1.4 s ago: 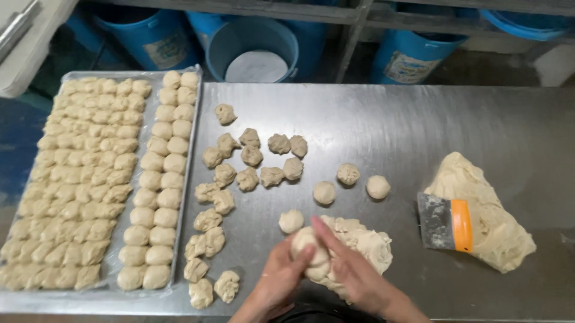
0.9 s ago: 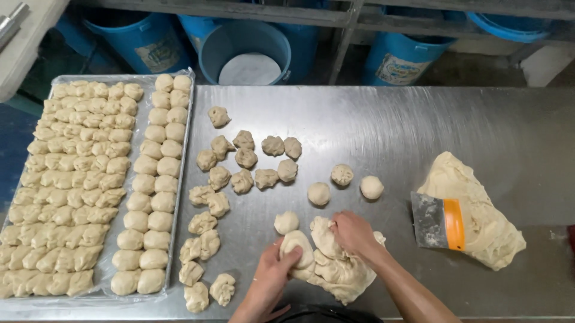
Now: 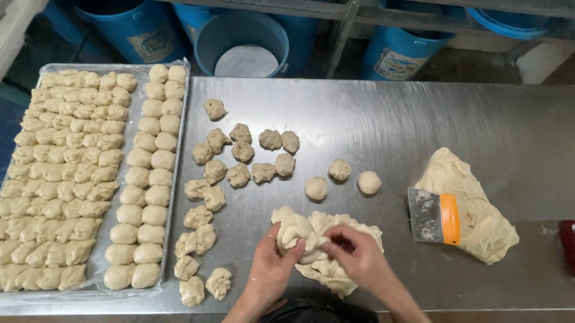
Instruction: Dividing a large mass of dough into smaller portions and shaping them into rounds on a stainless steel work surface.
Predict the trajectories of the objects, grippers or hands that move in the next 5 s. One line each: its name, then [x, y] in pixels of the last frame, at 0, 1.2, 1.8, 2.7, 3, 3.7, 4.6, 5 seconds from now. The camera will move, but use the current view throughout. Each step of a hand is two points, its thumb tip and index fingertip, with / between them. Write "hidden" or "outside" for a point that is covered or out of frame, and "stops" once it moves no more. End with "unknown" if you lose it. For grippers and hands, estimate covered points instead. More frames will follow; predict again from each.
dough portion: [299, 237] [307, 236] [319, 258] [317, 258] [311, 240] [309, 261] [268, 238] [336, 177]
left hand: [303, 241]/[302, 229] [308, 248]/[309, 229] [308, 260]/[328, 242] [295, 259]/[319, 234] [306, 253]/[303, 226] [290, 266]/[310, 236] [269, 222]/[276, 219] [350, 243]/[342, 201]
right hand: [325, 247]/[322, 240] [328, 253]/[329, 243] [330, 269]/[330, 249] [321, 278]/[325, 248] [324, 261]/[326, 248] [333, 268]/[324, 248] [369, 218]/[357, 193] [355, 239]/[354, 229]

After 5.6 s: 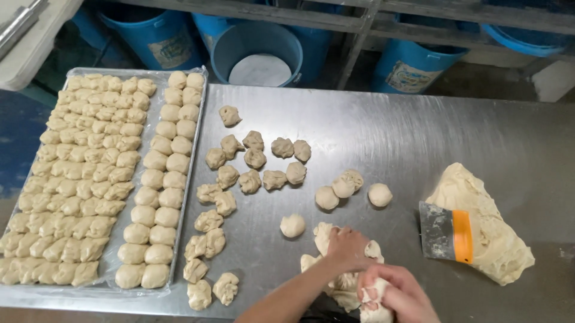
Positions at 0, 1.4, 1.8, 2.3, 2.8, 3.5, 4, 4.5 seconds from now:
dough portion: [274, 179] [318, 224] [297, 229] [307, 240] [304, 230] [329, 243] [332, 260] [297, 241]
left hand: [377, 266]/[365, 251] [317, 223]/[333, 224] [299, 235]/[303, 220] [308, 242]/[313, 231] [299, 230]/[309, 218] [319, 253]/[330, 236] [328, 265]/[336, 253] [289, 247]/[295, 224]
right hand: [377, 292]/[372, 295] [322, 247]/[320, 222] [349, 231]/[346, 220] [342, 244]/[341, 247] [325, 259]/[329, 235] [344, 259]/[347, 247] [342, 275]/[346, 253] [337, 234]/[336, 220]

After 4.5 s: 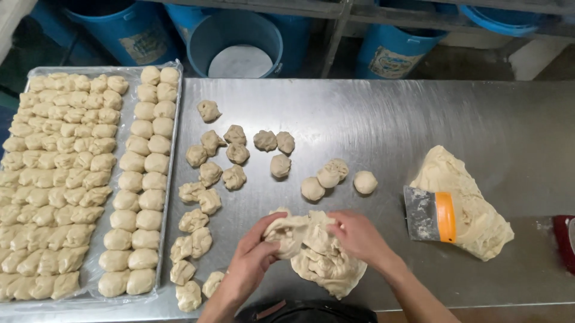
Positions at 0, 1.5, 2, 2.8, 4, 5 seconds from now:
dough portion: [289, 236] [314, 246] [316, 249] [320, 249] [302, 259] [384, 212]
left hand: [281, 242]/[287, 219] [305, 253]/[315, 229] [310, 252]/[316, 227] [309, 250]/[314, 228] [285, 233]/[317, 237] [326, 257]/[319, 235]
right hand: [329, 226]/[328, 212] [329, 255]/[326, 233] [326, 266]/[327, 239] [327, 261]/[329, 243] [318, 260]/[311, 246] [390, 223]/[401, 208]

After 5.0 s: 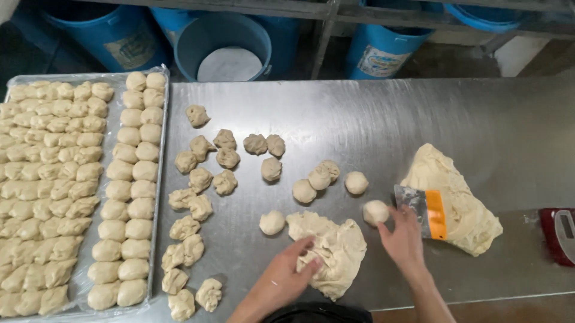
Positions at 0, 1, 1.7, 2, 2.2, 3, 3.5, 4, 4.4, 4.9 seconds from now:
dough portion: [181, 304] [181, 304] [187, 318] [255, 280] [288, 257] [302, 245] [265, 243] [295, 241] [293, 232] [310, 242]
ragged lump of dough: [331, 253] [310, 261] [319, 258] stops
small pale dough piece: hidden [353, 301] [334, 264] [331, 272] [323, 250] hidden hidden hidden hidden hidden
left hand: [318, 260]/[312, 237] [336, 257]/[325, 243] [188, 314]/[188, 302] [266, 246]/[269, 263] [289, 226]/[309, 233] [304, 243]/[309, 227] [271, 240]/[271, 232] [307, 245]/[308, 237] [298, 238]/[307, 228] [308, 251]/[307, 232]
right hand: [382, 223]/[392, 207] [358, 311]/[353, 314] [343, 235]/[328, 247] [337, 238]/[330, 267] [324, 259]/[320, 233] [324, 265]/[322, 241] [317, 234]/[322, 225] [342, 247]/[339, 243] [295, 274]/[302, 236] [329, 261]/[333, 239]

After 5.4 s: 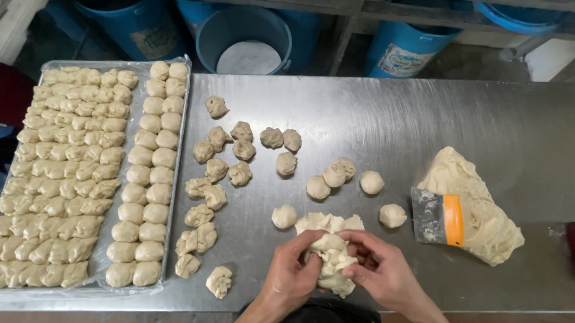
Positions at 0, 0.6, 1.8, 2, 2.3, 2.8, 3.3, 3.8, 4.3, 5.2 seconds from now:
dough portion: [331, 254] [324, 252] [328, 248] [320, 268] [320, 278] [307, 275] [286, 244] [257, 215] stops
dough portion: [240, 174] [240, 174] [240, 174] [240, 174] [240, 174] [240, 174] [240, 174] [240, 174] [240, 174] [259, 214]
left hand: [319, 256]/[329, 239] [318, 266]/[322, 234] [309, 262]/[324, 233] [313, 285]/[324, 250] [293, 286]/[319, 255] [282, 241]/[325, 261] [295, 252]/[297, 234] [336, 265]/[313, 217] [347, 265]/[333, 236] [258, 184]/[263, 203]
right hand: [345, 266]/[347, 237] [342, 263]/[347, 251] [335, 269]/[340, 245] [341, 277]/[336, 253] [342, 285]/[342, 256] [326, 285]/[322, 268] [343, 244]/[330, 229] [330, 228]/[325, 215] [344, 261]/[343, 269] [358, 241]/[346, 267]

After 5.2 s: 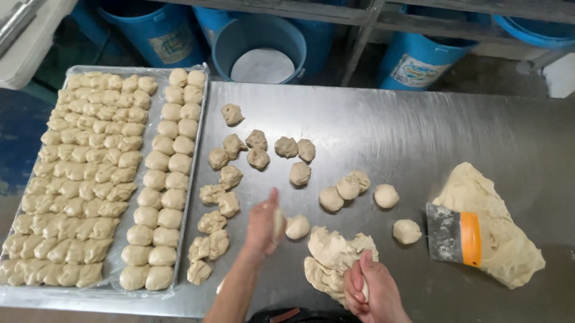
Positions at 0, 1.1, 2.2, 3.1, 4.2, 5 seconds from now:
dough portion: [277, 224] [320, 245] [332, 249] [323, 245] [318, 233] [339, 259]
ragged lump of dough: [338, 261] [347, 276] stops
left hand: [273, 192]/[277, 211] [341, 267]/[334, 252] [337, 248]/[334, 232] [320, 248]/[312, 228] [312, 233]/[305, 215] [329, 261]/[336, 239]
right hand: [375, 257]/[362, 284] [332, 247]/[334, 243] [343, 257]/[340, 246] [332, 252]/[334, 242] [328, 254]/[331, 238] [350, 267]/[350, 252]

